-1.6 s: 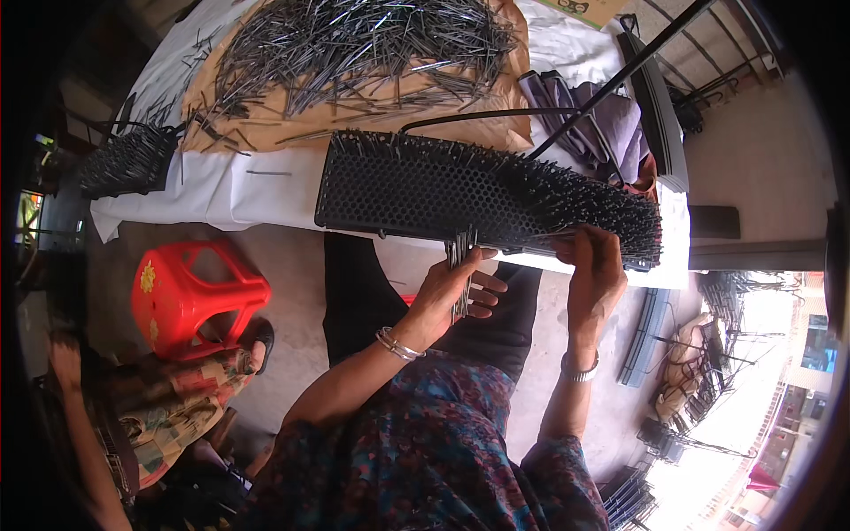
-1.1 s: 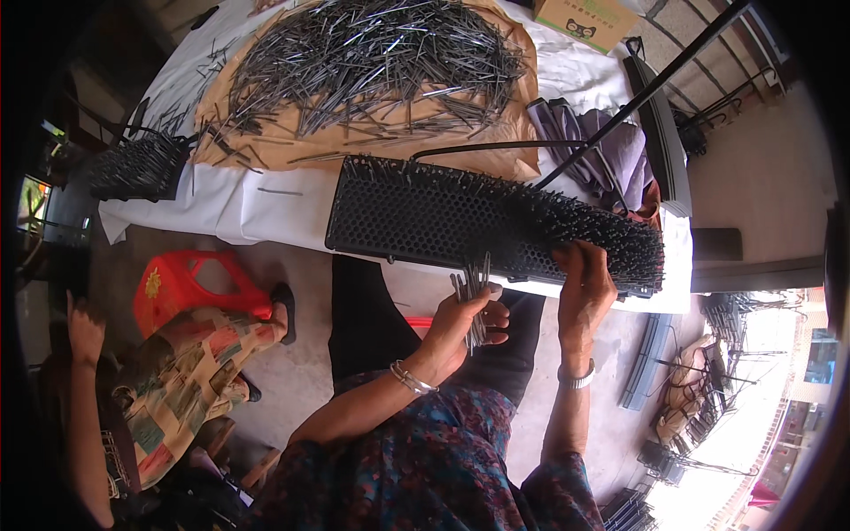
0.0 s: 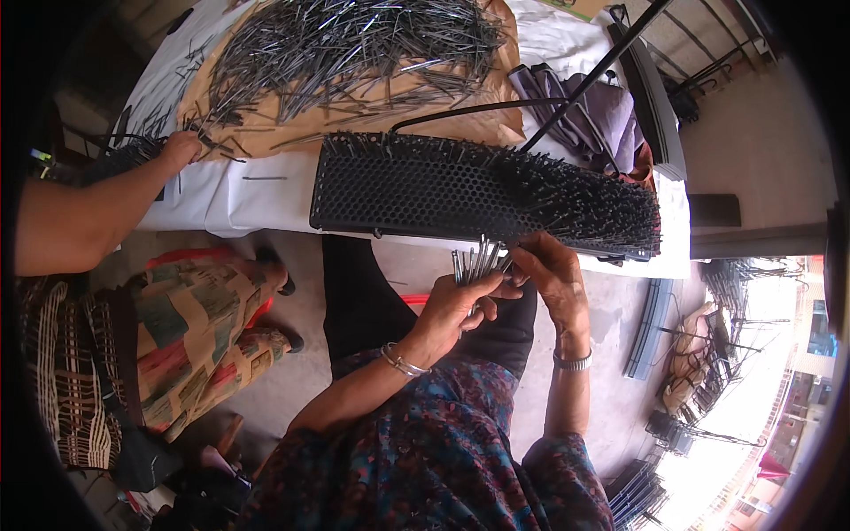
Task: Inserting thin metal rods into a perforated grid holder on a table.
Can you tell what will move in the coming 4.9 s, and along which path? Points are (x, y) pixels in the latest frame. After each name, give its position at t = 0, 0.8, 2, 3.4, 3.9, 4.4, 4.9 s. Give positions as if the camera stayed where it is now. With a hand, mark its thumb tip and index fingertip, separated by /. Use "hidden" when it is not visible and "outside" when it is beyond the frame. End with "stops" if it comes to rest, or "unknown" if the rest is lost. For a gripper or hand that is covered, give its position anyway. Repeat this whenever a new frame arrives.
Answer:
small bundle of thin metal rods: (475, 272) (467, 271) (481, 280) (469, 283) (471, 279) (481, 280) (487, 293)
left hand: (500, 274)/(511, 280) (481, 252)/(493, 255) (500, 277)/(511, 285) (479, 261)/(496, 265) (483, 264)/(499, 272) (497, 273)/(511, 287) (513, 291)/(521, 305)
right hand: (517, 251)/(513, 246) (574, 222)/(577, 217) (522, 260)/(516, 252) (577, 228)/(580, 220) (552, 222)/(552, 213) (548, 236)/(563, 209) (532, 270)/(529, 274)

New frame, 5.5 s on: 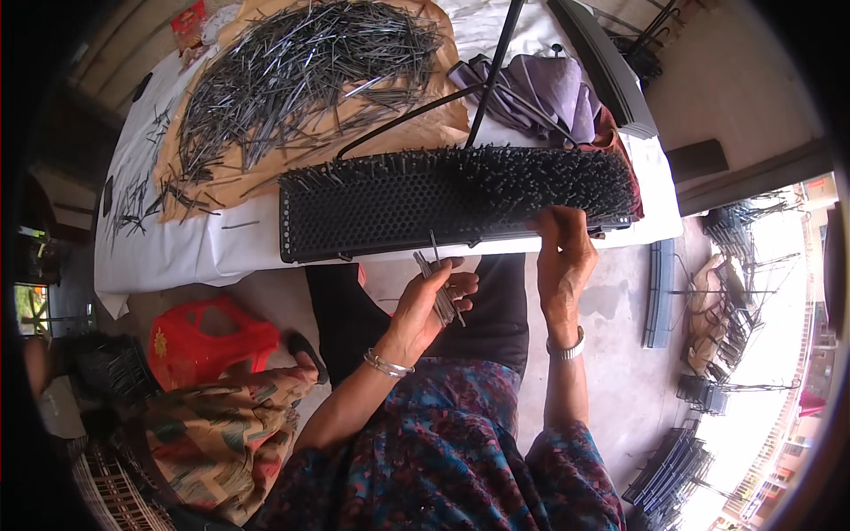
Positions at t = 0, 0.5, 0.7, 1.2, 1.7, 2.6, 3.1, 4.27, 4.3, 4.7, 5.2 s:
small bundle of thin metal rods: (438, 288) (452, 284) (464, 287) (445, 280) (447, 274) (435, 265) (438, 266) (449, 275) (449, 275) (455, 277) (440, 265)
left hand: (443, 257)/(460, 264) (467, 273)/(488, 284) (480, 283)/(499, 296) (443, 253)/(472, 257) (459, 270)/(480, 281) (452, 257)/(467, 275) (441, 259)/(462, 278) (452, 270)/(480, 278) (453, 270)/(481, 278) (462, 277)/(487, 282) (447, 263)/(467, 282)
right hand: (549, 218)/(549, 213) (517, 213)/(520, 206) (502, 252)/(503, 247) (554, 219)/(557, 210) (524, 230)/(534, 216) (543, 216)/(540, 208) (534, 207)/(532, 201) (510, 214)/(516, 198) (512, 217)/(519, 200) (479, 255)/(478, 256) (521, 194)/(522, 190)

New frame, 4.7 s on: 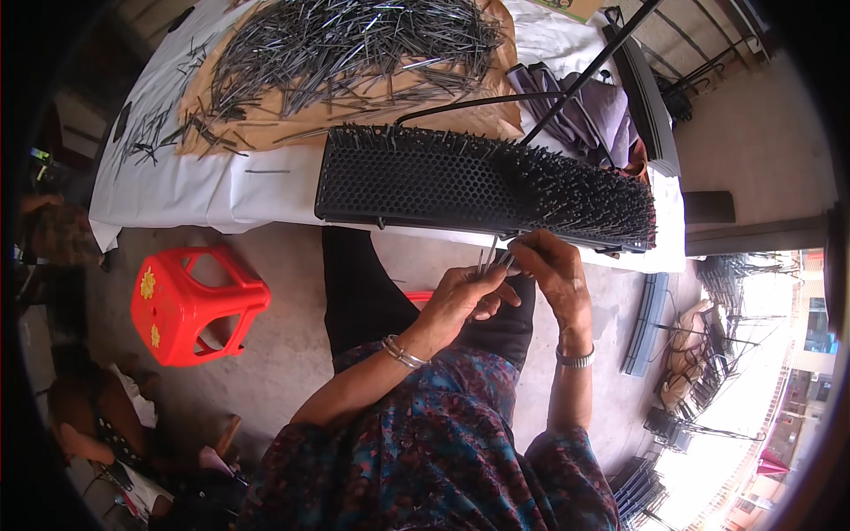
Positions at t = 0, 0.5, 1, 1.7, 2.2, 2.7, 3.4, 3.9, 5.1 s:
small bundle of thin metal rods: (491, 264) (476, 250) (493, 259) (497, 261) (547, 199) hidden hidden hidden hidden
left hand: (501, 265)/(518, 275) (485, 250)/(497, 272) (491, 252)/(509, 280) (502, 260)/(522, 290) (490, 247)/(503, 267) (487, 261)/(500, 276) (479, 269)/(495, 276) (389, 225)/(401, 229) (305, 242)/(326, 246)
right hand: (519, 248)/(516, 249) (569, 200)/(571, 197) (564, 195)/(562, 191) (508, 252)/(505, 252) (570, 199)/(568, 196) (560, 185)/(558, 183) (540, 182)/(542, 172) (380, 171)/(375, 156) (289, 304)/(301, 296)

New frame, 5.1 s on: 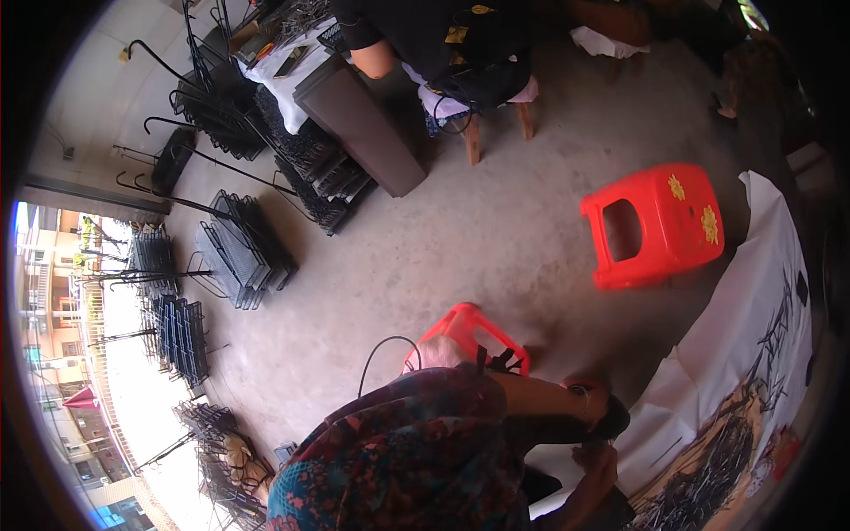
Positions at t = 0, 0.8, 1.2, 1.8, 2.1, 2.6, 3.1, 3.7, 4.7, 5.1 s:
thick bundle of thin metal rods: hidden hidden hidden hidden hidden hidden hidden (605, 521) (649, 521) (658, 518)
left hand: (612, 411)/(595, 423) (602, 399)/(589, 405) (606, 392)/(595, 393) (665, 481)/(680, 466) (653, 475)/(678, 463) (677, 475)/(671, 470) (650, 518)/(644, 509) (628, 523)/(625, 516) (666, 530)/(659, 529) (671, 521)/(669, 520)
right hand: (603, 448)/(595, 438) (565, 452)/(561, 422) (551, 444)/(584, 417) (636, 514)/(637, 514) (672, 530)/outside outside outside outside (647, 524)/(657, 527) (660, 521)/(666, 524)

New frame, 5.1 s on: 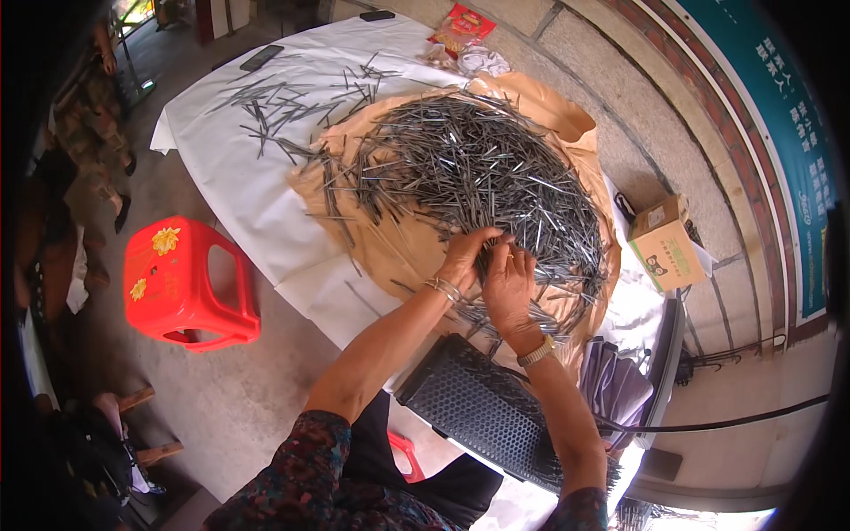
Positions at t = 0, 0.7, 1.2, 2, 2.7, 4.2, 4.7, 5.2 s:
thick bundle of thin metal rods: (487, 259) (472, 244) (465, 251) (464, 232) (451, 254) (433, 294) (404, 317) (381, 301)
left hand: (498, 228)/(499, 229) (474, 264)/(472, 234) (475, 263)/(470, 243) (473, 248)/(467, 226) (463, 265)/(460, 246) (438, 256)/(455, 273) (420, 323)/(420, 308) (399, 287)/(402, 290)
right hand: (492, 256)/(498, 243) (479, 217)/(482, 218) (488, 210)/(478, 219) (511, 202)/(479, 202) (481, 219)/(458, 228) (458, 286)/(457, 271) (446, 299)/(440, 285) (427, 406)/(419, 389)

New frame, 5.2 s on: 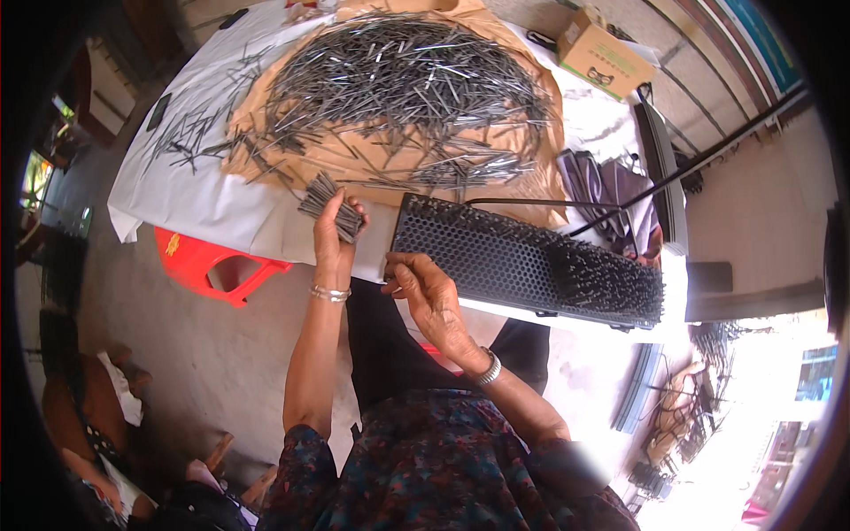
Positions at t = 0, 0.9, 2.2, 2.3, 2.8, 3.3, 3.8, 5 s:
thick bundle of thin metal rods: (332, 208) (461, 327) (479, 345) (473, 342) (477, 366) (468, 350) (462, 339) (481, 333)
left hand: (339, 188)/(345, 190) (471, 315)/(477, 316) (494, 348)/(490, 349) (489, 343)/(485, 344) (501, 376)/(503, 366) (488, 355)/(491, 353) (487, 342)/(491, 340) (499, 333)/(501, 335)
right hand: (402, 267)/(392, 258) (453, 317)/(450, 313) (399, 326)/(400, 324) (440, 323)/(428, 319) (511, 367)/(501, 363) (509, 334)/(501, 331) (554, 330)/(548, 322) (577, 249)/(576, 243)

